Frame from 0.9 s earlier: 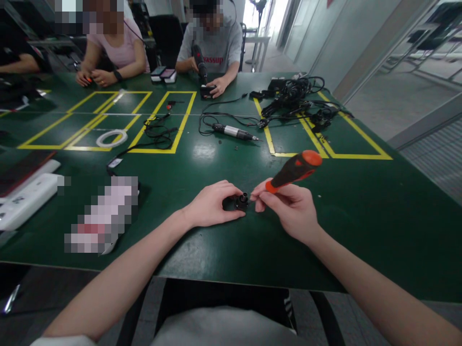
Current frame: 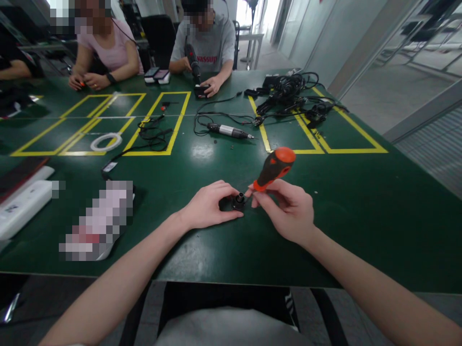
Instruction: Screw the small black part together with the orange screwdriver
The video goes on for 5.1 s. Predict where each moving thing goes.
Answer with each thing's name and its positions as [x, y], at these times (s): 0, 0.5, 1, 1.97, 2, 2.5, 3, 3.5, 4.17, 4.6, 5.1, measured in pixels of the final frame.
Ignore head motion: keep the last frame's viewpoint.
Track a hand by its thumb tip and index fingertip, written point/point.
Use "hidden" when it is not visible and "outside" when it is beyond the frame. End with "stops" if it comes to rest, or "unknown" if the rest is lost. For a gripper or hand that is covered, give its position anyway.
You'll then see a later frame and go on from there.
orange and black screwdriver: [266, 176] [272, 175] [275, 179] [272, 171] [271, 170] [269, 174] [276, 186] [271, 170] [269, 172] [273, 177] [274, 184]
right hand: [252, 194]/[248, 195] [253, 193]/[252, 196] [254, 191]/[259, 196] [256, 187]/[251, 185] [257, 187]/[252, 185] [259, 187]/[252, 192] [247, 198]/[254, 199] [256, 188]/[250, 190] [255, 189]/[252, 190] [250, 194]/[254, 196] [251, 194]/[253, 198]

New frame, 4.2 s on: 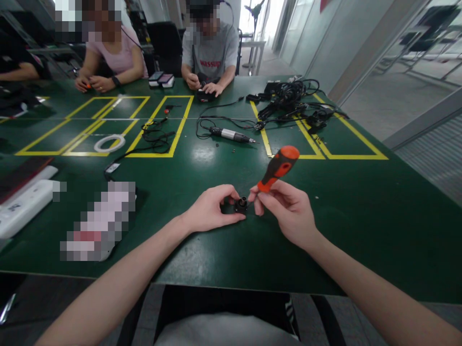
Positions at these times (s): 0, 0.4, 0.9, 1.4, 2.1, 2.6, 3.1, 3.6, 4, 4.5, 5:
orange and black screwdriver: [271, 177] [274, 181] [275, 188] [273, 182] [272, 180] [275, 185] [274, 177] [273, 178] [273, 189] stops
right hand: [256, 193]/[253, 194] [251, 198]/[255, 200] [253, 197]/[255, 201] [256, 195]/[258, 197] [254, 194]/[254, 199] [253, 196]/[257, 200] [259, 192]/[256, 195] [260, 190]/[254, 197] [252, 199]/[253, 202] stops

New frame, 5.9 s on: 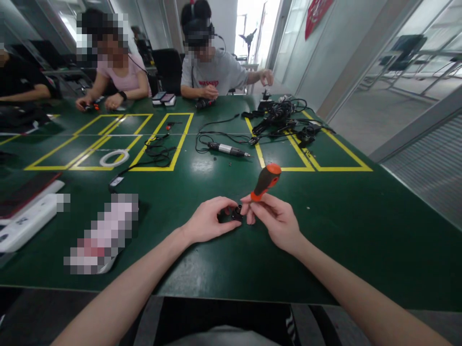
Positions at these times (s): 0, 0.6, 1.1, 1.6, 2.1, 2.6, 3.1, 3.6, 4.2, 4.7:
right hand: [251, 205]/[243, 207] [246, 204]/[246, 210] [249, 200]/[248, 204] [248, 198]/[250, 201] [250, 200]/[255, 199] [249, 202]/[246, 201] [243, 206]/[252, 209] [245, 207]/[246, 203] stops

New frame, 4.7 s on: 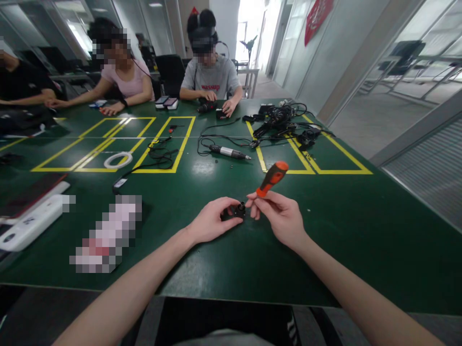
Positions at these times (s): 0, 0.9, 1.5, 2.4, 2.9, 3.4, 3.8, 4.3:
orange and black screwdriver: [266, 186] [266, 193] [272, 187] [265, 191] [271, 194] [271, 184] [269, 189] [268, 191]

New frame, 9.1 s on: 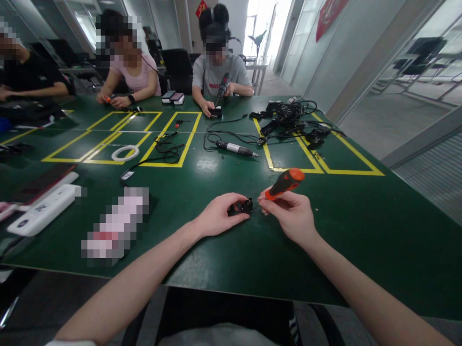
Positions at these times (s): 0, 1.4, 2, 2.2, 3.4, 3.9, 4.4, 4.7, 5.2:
orange and black screwdriver: [276, 189] [303, 188] [311, 195] [310, 198] [309, 207] [307, 206] [302, 194] [298, 200] [293, 199]
small black part: [243, 207] [244, 200] [242, 198] [242, 199] [239, 198] [233, 196] [235, 199] [232, 195] [232, 193]
left hand: [248, 217]/[249, 205] [250, 209]/[246, 206] [253, 204]/[252, 204] [254, 203]/[251, 204] [253, 205]/[248, 204] [245, 201]/[241, 199] [246, 204]/[243, 199] [242, 199]/[239, 198] [241, 197]/[238, 197]
right hand: [254, 203]/[260, 203] [273, 194]/[262, 204] [277, 196]/[263, 204] [275, 198]/[262, 205] [273, 205]/[260, 212] [276, 201]/[258, 204] [275, 193]/[260, 201] [272, 196]/[256, 201] [270, 194]/[256, 199]

